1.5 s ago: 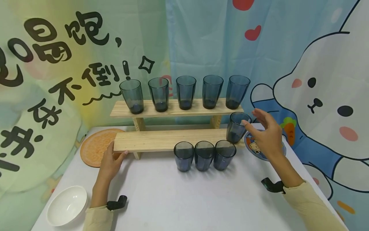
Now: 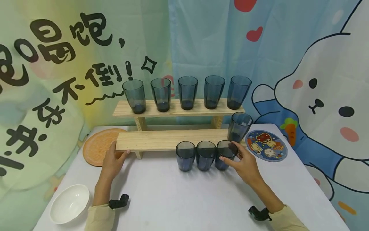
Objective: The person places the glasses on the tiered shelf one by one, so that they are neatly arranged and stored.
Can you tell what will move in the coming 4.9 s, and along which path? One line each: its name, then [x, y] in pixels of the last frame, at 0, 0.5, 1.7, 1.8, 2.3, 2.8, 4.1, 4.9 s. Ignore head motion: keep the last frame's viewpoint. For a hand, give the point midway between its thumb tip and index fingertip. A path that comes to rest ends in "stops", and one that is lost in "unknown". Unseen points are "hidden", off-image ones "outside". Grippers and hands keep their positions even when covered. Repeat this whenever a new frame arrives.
short dark blue glass: [225, 155] [231, 151] [207, 123] stops
right hand: [229, 148] [237, 142] [212, 114] [211, 114] [210, 116] [211, 116] [208, 148] [211, 143]

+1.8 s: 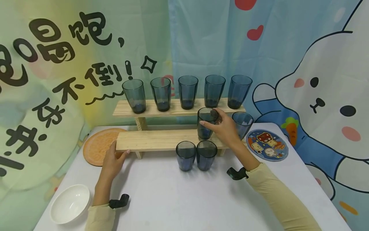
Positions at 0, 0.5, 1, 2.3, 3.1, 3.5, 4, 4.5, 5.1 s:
short dark blue glass: [206, 155] [206, 155] [206, 155] [206, 156] [210, 152] [205, 135] [180, 122] [172, 125] [171, 128]
right hand: [211, 114] [210, 116] [211, 116] [208, 147] [211, 143] [207, 125] [184, 113] [175, 116] [174, 118]

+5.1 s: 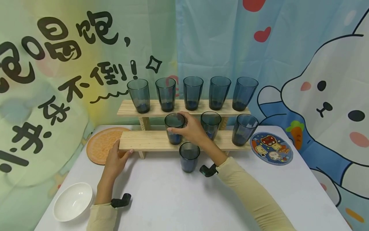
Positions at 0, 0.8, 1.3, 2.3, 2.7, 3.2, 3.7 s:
short dark blue glass: [189, 157] [189, 157] [189, 157] [184, 158] [166, 153] [146, 140] [142, 133]
right hand: [178, 119] [189, 128] [193, 149] [189, 150] [171, 145] [151, 132] [147, 124]

